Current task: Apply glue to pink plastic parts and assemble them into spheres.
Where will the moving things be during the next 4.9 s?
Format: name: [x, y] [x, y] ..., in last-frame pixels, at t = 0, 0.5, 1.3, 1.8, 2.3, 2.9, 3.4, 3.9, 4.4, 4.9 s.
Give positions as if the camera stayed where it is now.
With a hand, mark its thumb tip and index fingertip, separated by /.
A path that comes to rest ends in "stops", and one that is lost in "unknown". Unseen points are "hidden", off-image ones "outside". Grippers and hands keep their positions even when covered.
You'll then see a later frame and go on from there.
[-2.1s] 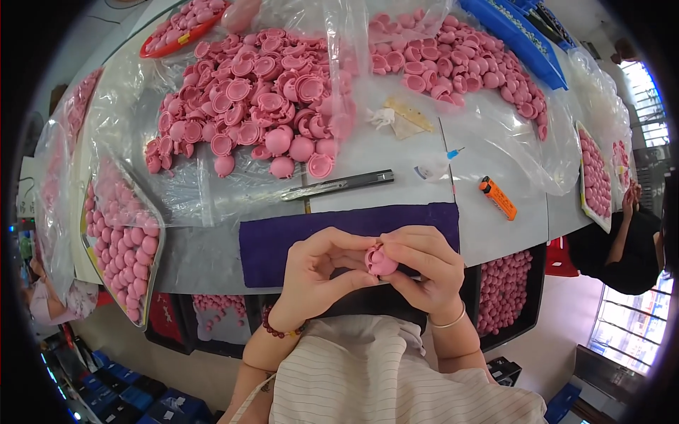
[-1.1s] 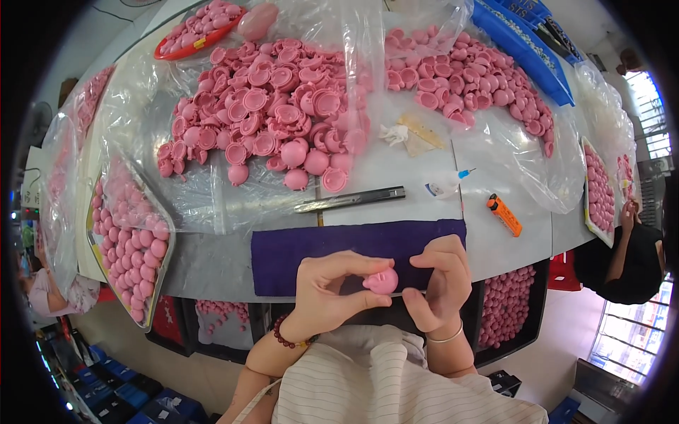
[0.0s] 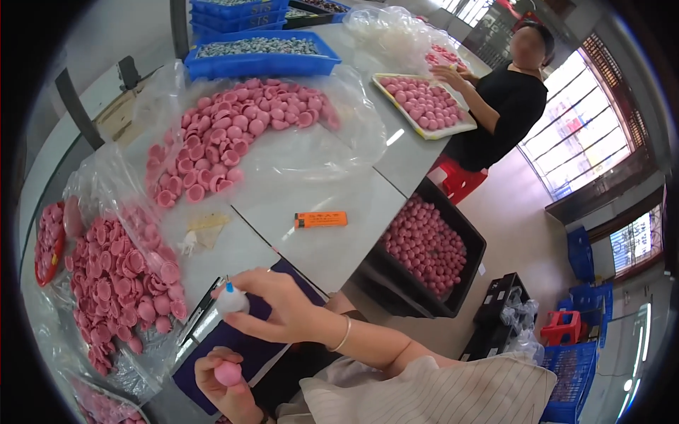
pink plastic sphere: [228, 372] [225, 381] [221, 373] [207, 387] hidden hidden hidden hidden hidden hidden
white glue bottle with blue nozzle: [232, 302] [232, 314] [238, 315] [236, 316] [238, 317] [240, 320] [242, 322] [241, 334] [244, 349] [246, 338]
pink rimmed half shell: hidden hidden hidden hidden hidden hidden hidden [144, 362] [217, 341] hidden
left hand: [239, 391]/[213, 355] [235, 400]/[210, 364] [224, 392]/[209, 358] [194, 393]/[210, 381] [110, 410]/[97, 415] [118, 414]/[97, 407] [147, 358]/[137, 347] [141, 366]/[135, 349] [213, 352]/[208, 333] [232, 353]/[206, 331]
right hand: [234, 316]/[227, 291] [231, 328]/[229, 306] [236, 333]/[231, 307] [234, 334]/[230, 307] [237, 333]/[233, 310] [240, 333]/[235, 313] [245, 337]/[240, 316] [245, 353]/[234, 328] [252, 369]/[234, 344] [248, 359]/[231, 331]

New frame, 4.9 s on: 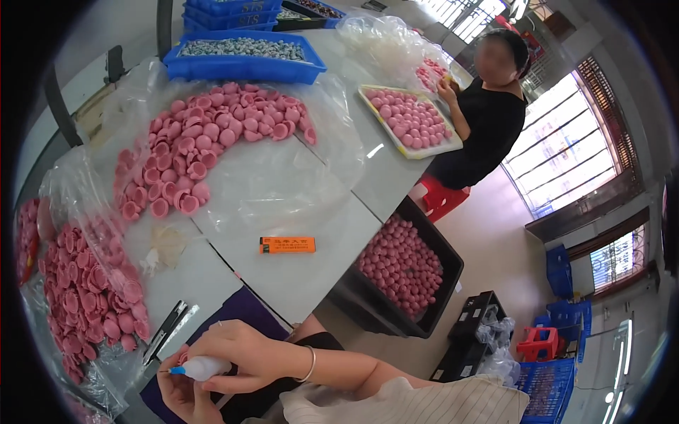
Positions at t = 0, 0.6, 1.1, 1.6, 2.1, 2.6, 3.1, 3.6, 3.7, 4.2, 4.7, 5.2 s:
white glue bottle with blue nozzle: [205, 367] [204, 364] [199, 362] [199, 360] [205, 361] [253, 291] [229, 358] [228, 352] [227, 353] [231, 346] [240, 357] [188, 281]
pink rimmed half shell: hidden hidden hidden hidden hidden [205, 360] [208, 359] [211, 360] [210, 360] [204, 361] [199, 358] [184, 374]
left hand: [194, 375]/[168, 350] [199, 374]/[174, 352] [192, 372]/[169, 349] [184, 369]/[166, 349] [194, 370]/[173, 348] [216, 375]/[188, 350] [221, 375]/[192, 350] [221, 375]/[194, 350] unknown
right hand: [208, 388]/[189, 359] [208, 383]/[186, 355] [206, 381]/[183, 351] [207, 379]/[186, 352] [211, 378]/[188, 351] [273, 291]/[257, 255] [256, 367]/[227, 334] [253, 360]/[227, 329] [248, 361]/[225, 330] [241, 349]/[225, 321] [241, 359]/[227, 336] [206, 283]/[194, 249]

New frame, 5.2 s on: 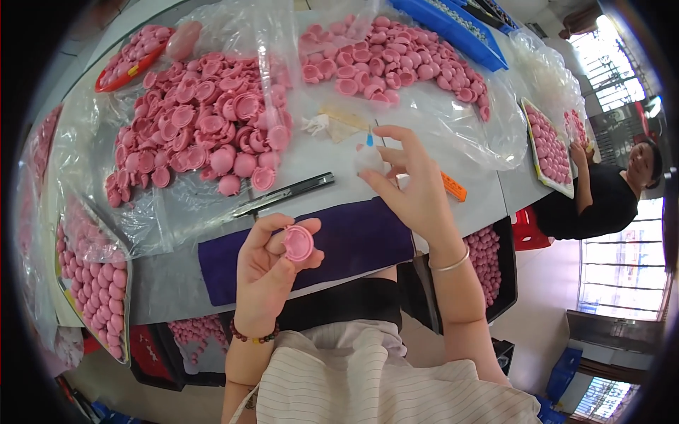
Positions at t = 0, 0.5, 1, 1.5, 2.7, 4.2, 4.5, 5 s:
white glue bottle with blue nozzle: [369, 160] [356, 161] [356, 161] [356, 161] [356, 161] [349, 204] stops
pink rimmed half shell: [298, 244] [303, 244] [307, 244] [311, 246] [326, 251] hidden hidden hidden
pink domed half shell: hidden hidden [487, 107] [372, 229] [331, 245] hidden hidden hidden
left hand: [288, 260]/[287, 218] [302, 267]/[294, 224] [306, 267]/[296, 226] [312, 266]/[301, 225] [339, 266]/[328, 223] [266, 248]/[264, 215] [264, 247]/[256, 204] [276, 254]/[264, 208]
right hand: [372, 174]/[380, 139] [508, 125]/[516, 120] [486, 113]/[489, 108] [381, 244]/[367, 217] [351, 260]/[360, 251] [339, 220]/[348, 204] [338, 217]/[348, 197] [337, 225]/[347, 203]

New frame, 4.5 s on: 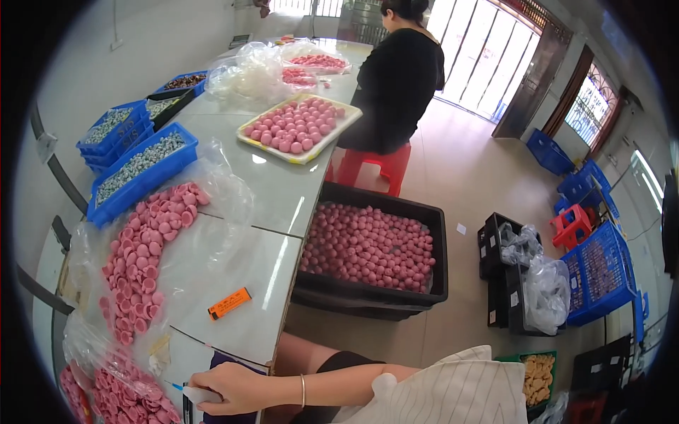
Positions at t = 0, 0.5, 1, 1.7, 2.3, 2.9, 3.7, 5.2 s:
white glue bottle with blue nozzle: [201, 395] [201, 396] [202, 399] [199, 397] [186, 369] [181, 370] stops
pink rimmed half shell: hidden hidden hidden outside outside [227, 420] [222, 418] outside
pink domed half shell: hidden hidden hidden outside outside [225, 417] [221, 415] outside
purple cloth: [233, 390] [233, 390] [233, 390] [233, 390] [233, 390] [245, 423] outside outside
left hand: outside outside outside outside outside [240, 422]/[212, 418] [238, 420]/[211, 414] outside
right hand: [204, 406]/[198, 388] [207, 410]/[201, 392] [212, 412]/[200, 393] [207, 405]/[192, 391] [193, 380]/[183, 363] [225, 398]/[218, 389] [233, 412]/[238, 398] [220, 403]/[230, 398]

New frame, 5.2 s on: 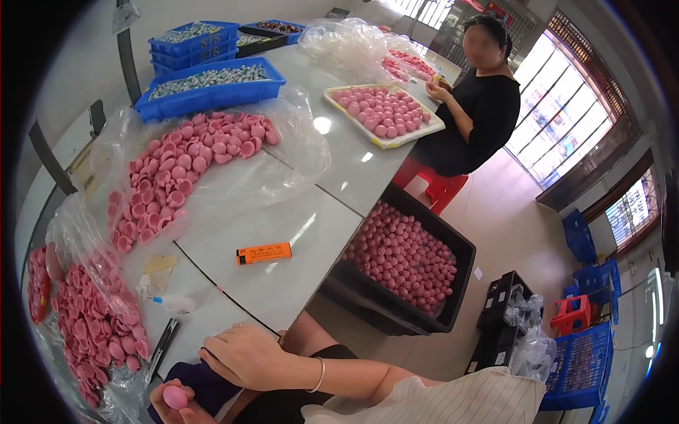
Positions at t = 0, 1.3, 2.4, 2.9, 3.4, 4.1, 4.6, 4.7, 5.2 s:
purple cloth: [198, 385] [196, 388] [211, 369] [220, 365] stops
right hand: [206, 356]/[219, 355] [214, 364]/[223, 361] [223, 339]/[227, 326] [195, 365]/[217, 368] [203, 373]/[214, 370] [230, 377]/[203, 383] [241, 380]/[210, 380] [238, 379]/[209, 380] [223, 395]/[209, 392]

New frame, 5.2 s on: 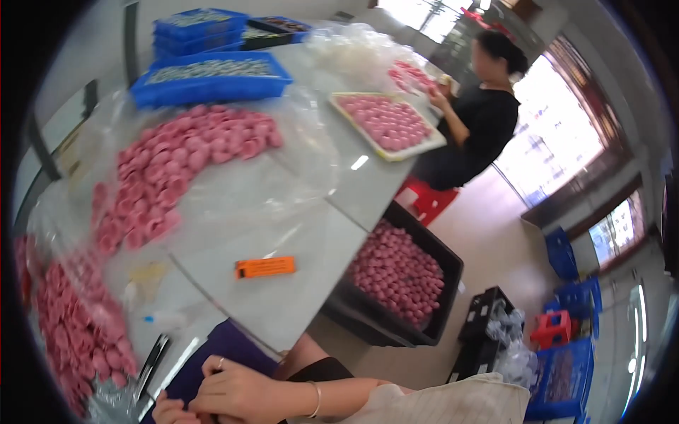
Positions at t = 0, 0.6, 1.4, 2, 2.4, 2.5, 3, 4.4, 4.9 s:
left hand: [199, 409]/[193, 420] [203, 405]/[201, 423] [211, 411]/[210, 422] [218, 410]/[210, 420] [214, 410]/[207, 419] [206, 409]/[196, 416] [201, 404]/[191, 407] [193, 405]/[190, 411] [191, 403]/[185, 407]
right hand: [223, 412]/[209, 411] [212, 420]/[214, 413] [212, 423]/[212, 418] [215, 421]/[215, 413] [216, 420]/[213, 411] [213, 419]/[210, 410] [213, 412]/[209, 409] stops

